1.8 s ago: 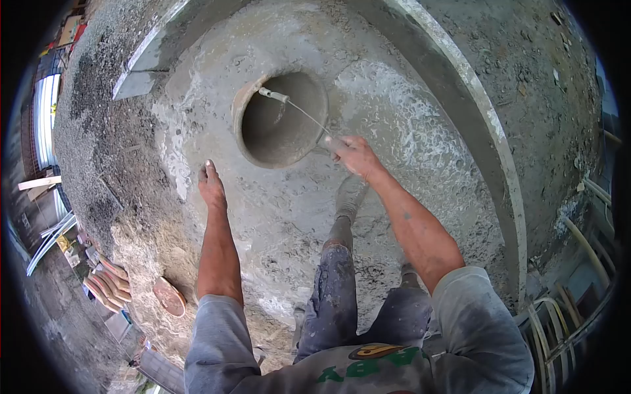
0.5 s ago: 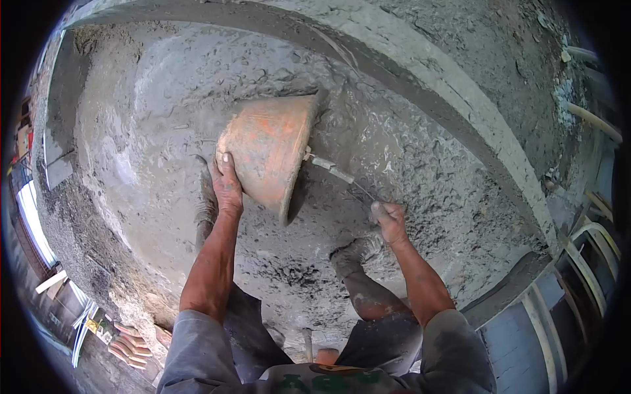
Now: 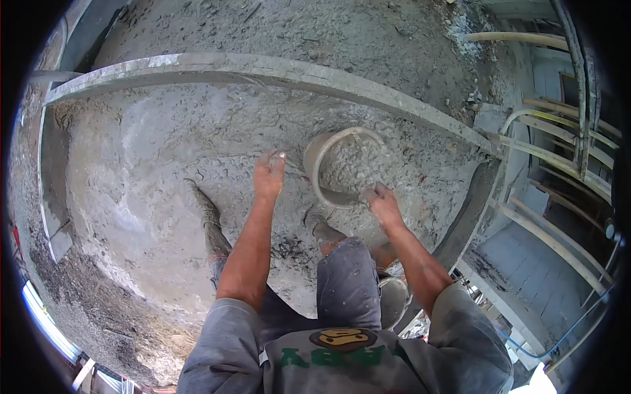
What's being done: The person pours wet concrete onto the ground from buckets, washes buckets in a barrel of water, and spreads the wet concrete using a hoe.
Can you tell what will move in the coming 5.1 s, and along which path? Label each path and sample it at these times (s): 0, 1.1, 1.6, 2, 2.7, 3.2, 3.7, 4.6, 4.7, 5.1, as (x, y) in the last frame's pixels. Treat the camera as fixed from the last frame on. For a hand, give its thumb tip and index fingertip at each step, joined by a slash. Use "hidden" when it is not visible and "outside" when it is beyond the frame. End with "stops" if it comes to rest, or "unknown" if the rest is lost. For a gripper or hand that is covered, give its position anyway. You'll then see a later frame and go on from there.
grey cement-caked bucket: (392, 300) (392, 300) (392, 300) (392, 300) (441, 246) (442, 242) (438, 248) (168, 235) (171, 235) (208, 219)
left hand: (283, 157)/(274, 152) (53, 185)/(61, 183) (84, 239)/(92, 238) (92, 214)/(100, 213) (432, 245)/(414, 234) (354, 237)/(330, 233) (308, 263)/(300, 258) (153, 255)/(164, 250) (157, 258)/(167, 253) (186, 234)/(188, 233)

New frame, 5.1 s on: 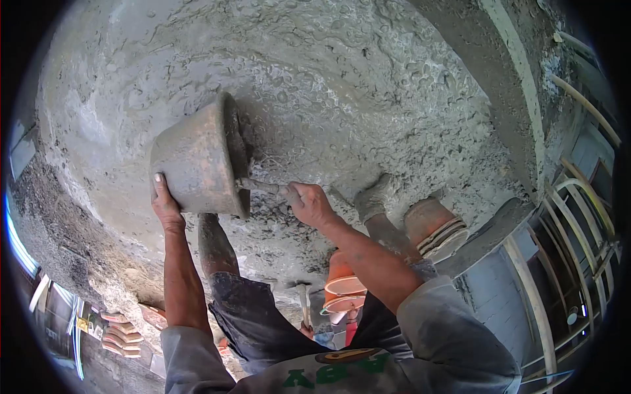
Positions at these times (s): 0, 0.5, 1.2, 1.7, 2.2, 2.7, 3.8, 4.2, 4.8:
grey cement-caked bucket: (200, 160) (425, 162) (417, 197) (531, 375) hidden hidden hidden hidden hidden
left hand: (155, 175)/(160, 170) (390, 119)/(365, 115) (150, 219)/(159, 212) (206, 310)/(211, 273) unknown
right hand: (284, 190)/(293, 197) (474, 204)/(470, 212) (405, 254)/(403, 241) (542, 358)/(544, 340) unknown

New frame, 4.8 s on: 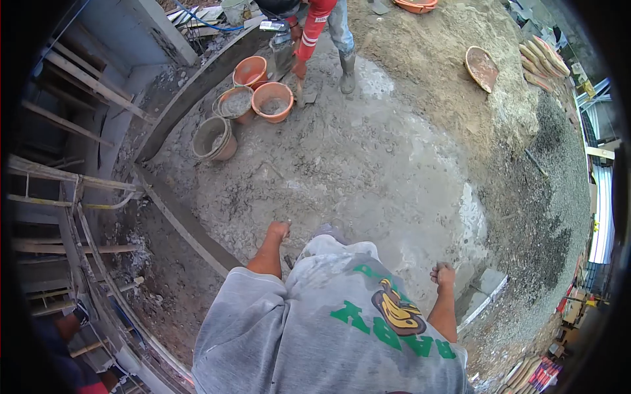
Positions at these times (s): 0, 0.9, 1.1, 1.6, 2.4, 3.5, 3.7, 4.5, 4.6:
orange bucket with yellow handle: (237, 103) (237, 103) (237, 103) (237, 103) (237, 103) (232, 102) (245, 106) (203, 96) (193, 95)
left hand: (290, 221)/(287, 229) (306, 247)/(304, 254) (307, 238)/(305, 242) (313, 271)/(314, 275) (222, 263)/(229, 266) (153, 154)/(158, 158) (168, 169)/(172, 174) (146, 185)/(151, 189) (146, 185)/(151, 188)
right hand: (439, 264)/(437, 264) (433, 186)/(431, 186) (437, 192)/(436, 193) (416, 167)/(415, 168) (321, 151)/(322, 152) (213, 113)/(217, 111) (220, 118)/(226, 119) (194, 79)/(194, 78) (183, 78)/(183, 77)

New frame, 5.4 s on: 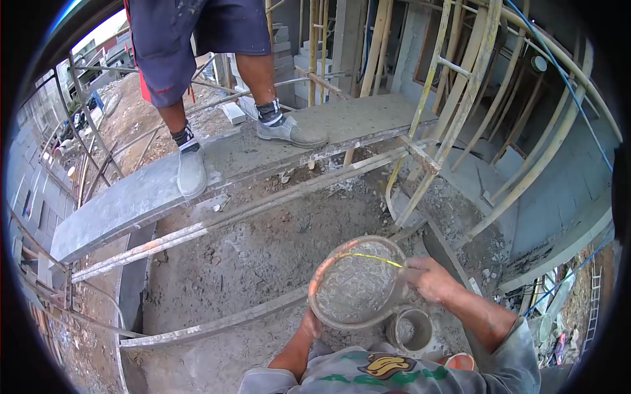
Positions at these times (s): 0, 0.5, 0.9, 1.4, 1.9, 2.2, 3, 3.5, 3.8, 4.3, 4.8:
orange bucket with yellow handle: (357, 283) (250, 207) hidden hidden hidden hidden hidden hidden hidden hidden hidden
left hand: (316, 300)/(327, 302) (245, 241)/(273, 234) unknown
right hand: (402, 275)/(401, 281) (258, 74)/(277, 79) unknown

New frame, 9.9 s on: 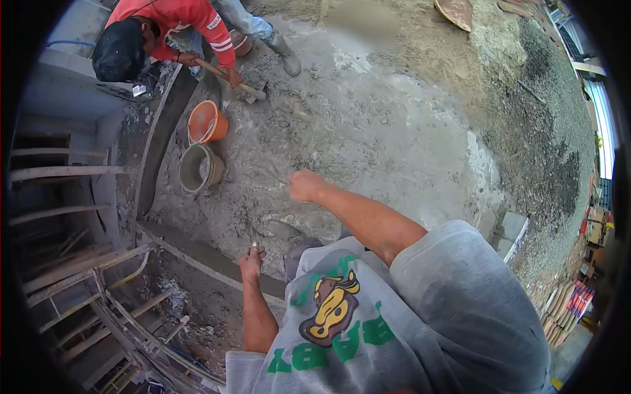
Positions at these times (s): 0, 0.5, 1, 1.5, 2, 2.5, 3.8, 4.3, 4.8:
left hand: (254, 242)/(259, 244) (276, 290)/(282, 291) (273, 299)/(280, 297) (287, 316)/(294, 316) (275, 300)/(281, 297) (294, 314)/(300, 313) (341, 234)/(341, 237) (352, 181)/(352, 188) (390, 154)/(387, 161)
right hand: (293, 189)/(294, 186) (432, 208)/(432, 212) (341, 186)/(343, 184) (385, 245)/(389, 247) (362, 238)/(365, 236) (392, 235)/(394, 234) (454, 171)/(453, 173) (466, 140)/(466, 142) (473, 177)/(472, 179)

